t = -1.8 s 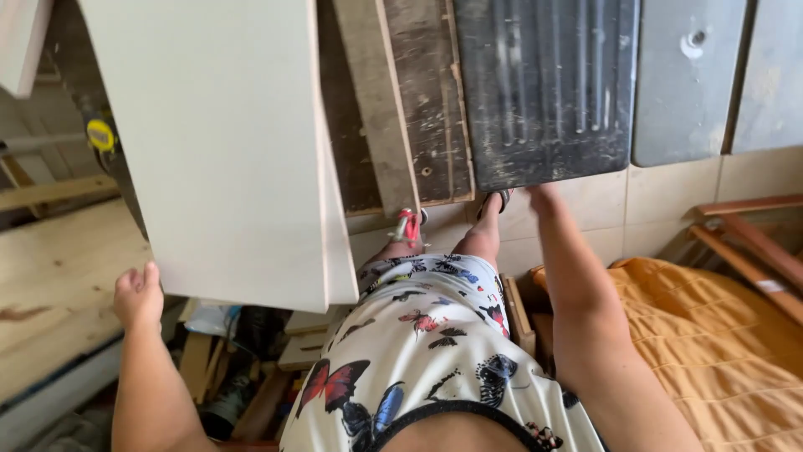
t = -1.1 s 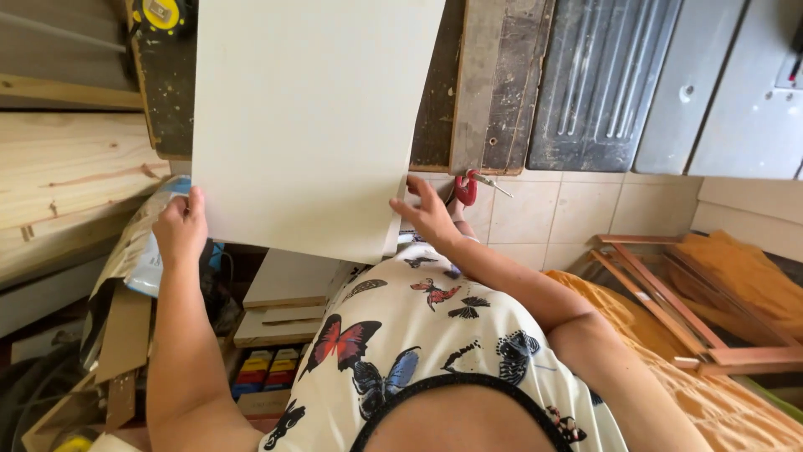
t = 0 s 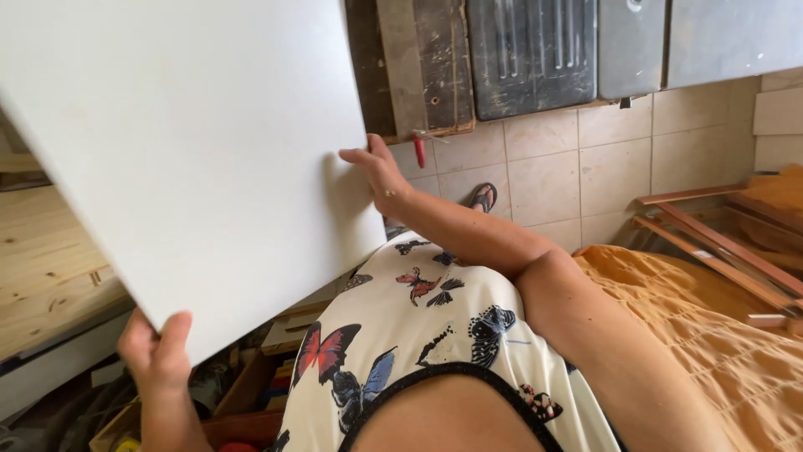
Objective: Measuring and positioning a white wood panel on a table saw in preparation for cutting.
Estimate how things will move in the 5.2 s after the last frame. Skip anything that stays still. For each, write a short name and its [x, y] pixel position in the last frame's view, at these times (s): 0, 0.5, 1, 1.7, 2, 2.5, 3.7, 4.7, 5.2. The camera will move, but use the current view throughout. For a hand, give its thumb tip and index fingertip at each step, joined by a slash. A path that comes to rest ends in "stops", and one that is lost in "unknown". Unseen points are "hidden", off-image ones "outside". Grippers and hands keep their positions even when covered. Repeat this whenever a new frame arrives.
white wood panel: [194, 138] [427, 135] [741, 25] [633, 110] [607, 128] [580, 115] [570, 93] [561, 70] [567, 72]
right hand: [344, 151]/[352, 144] [594, 57]/[571, 49] outside [794, 175]/outside [773, 147]/[786, 118] [753, 116]/[769, 87] [637, 176]/[621, 123] [628, 160]/[618, 97] [630, 158]/[619, 93]

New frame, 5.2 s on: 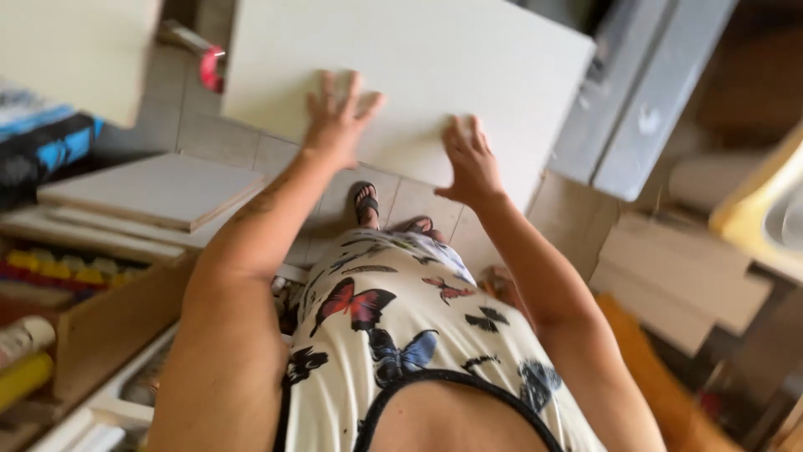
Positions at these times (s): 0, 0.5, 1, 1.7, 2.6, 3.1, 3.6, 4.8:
white wood panel: [401, 82] [384, 67] [359, 60] [357, 54] [368, 62] [389, 64] [388, 62] [415, 67]
left hand: [356, 166]/[378, 93] [348, 154]/[374, 98] [336, 131]/[362, 100] [325, 131]/[352, 101] [329, 124]/[354, 97] [340, 125]/[370, 93] [322, 137]/[358, 87] [360, 160]/[387, 97]
right hand: [433, 195]/[441, 128] [435, 190]/[438, 128] [431, 186]/[431, 123] [438, 185]/[436, 122] [471, 181]/[499, 148] [511, 188]/[513, 192] [492, 177]/[493, 185] [478, 188]/[494, 194]

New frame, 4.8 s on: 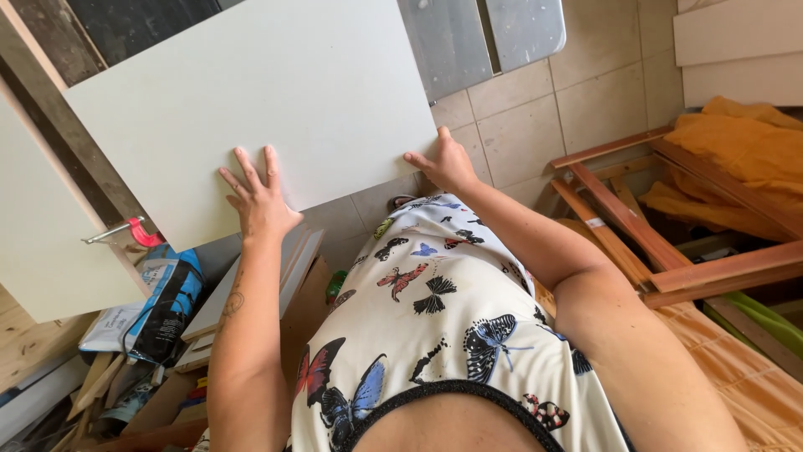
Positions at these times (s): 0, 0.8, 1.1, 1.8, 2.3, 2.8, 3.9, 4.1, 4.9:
white wood panel: [263, 107] [274, 120] [262, 123] [261, 129] [257, 127] [263, 128] [252, 122] [249, 121] [254, 115]
left hand: [298, 207]/[267, 149] [303, 217]/[268, 156] [301, 212]/[272, 151] [305, 209]/[261, 150] [283, 200]/[260, 147] [297, 204]/[258, 145] [293, 194]/[258, 133] [294, 193]/[255, 129] [288, 181]/[247, 110]
right hand: [407, 155]/[436, 143] [369, 197]/[325, 144] [374, 188]/[325, 136] [369, 186]/[320, 128] [365, 183]/[317, 124] [365, 180]/[318, 121] [368, 171]/[319, 112] [366, 168]/[318, 108] [360, 157]/[308, 91]

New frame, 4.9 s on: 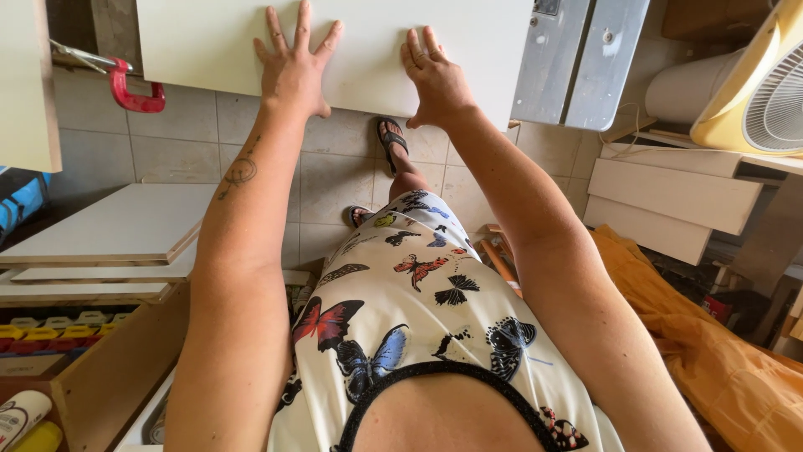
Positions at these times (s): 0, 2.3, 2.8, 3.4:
white wood panel: [336, 31] outside outside outside
left hand: [330, 116]/[337, 22] outside outside outside
right hand: [407, 130]/[400, 43] [417, 27]/outside [415, 10]/outside outside

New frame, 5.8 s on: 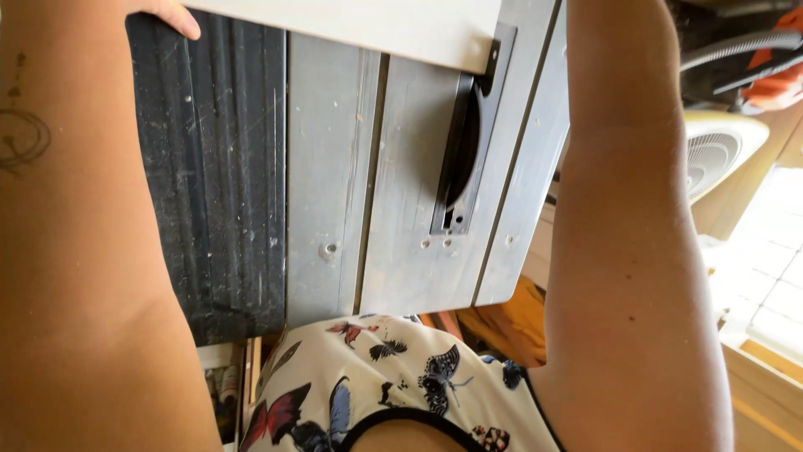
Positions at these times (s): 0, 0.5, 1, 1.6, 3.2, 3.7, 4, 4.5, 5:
white wood panel: hidden hidden [355, 259] [239, 308] [252, 306] stops

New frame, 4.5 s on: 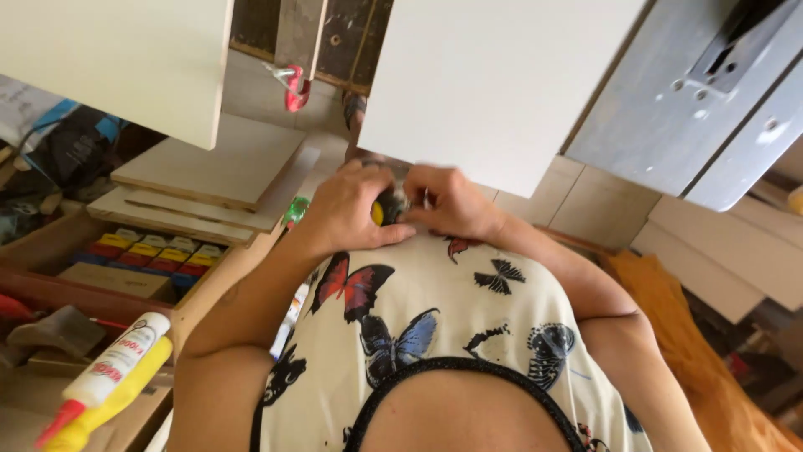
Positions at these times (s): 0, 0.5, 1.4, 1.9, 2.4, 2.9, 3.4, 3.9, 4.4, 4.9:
yellow and black tape measure: [384, 211] [343, 227] outside [366, 202] [365, 195] [422, 207] [483, 239] [491, 224] [487, 233] [495, 227]
left hand: [409, 238]/[391, 194] [364, 196]/[363, 215] outside [375, 157]/[385, 170] [371, 163]/[375, 174] [437, 176]/[438, 189] [503, 206]/[503, 218] [511, 207]/[496, 202] [506, 203]/[510, 217] [517, 194]/[516, 200]
right hand: [402, 213]/[409, 197] [487, 139]/[499, 118] [466, 174]/[459, 139] [462, 182]/[453, 148] [462, 180]/[456, 146] [499, 184]/[531, 169] [520, 191]/[525, 178] [513, 193]/[516, 183] [517, 194]/[518, 183] [521, 187]/[520, 177]

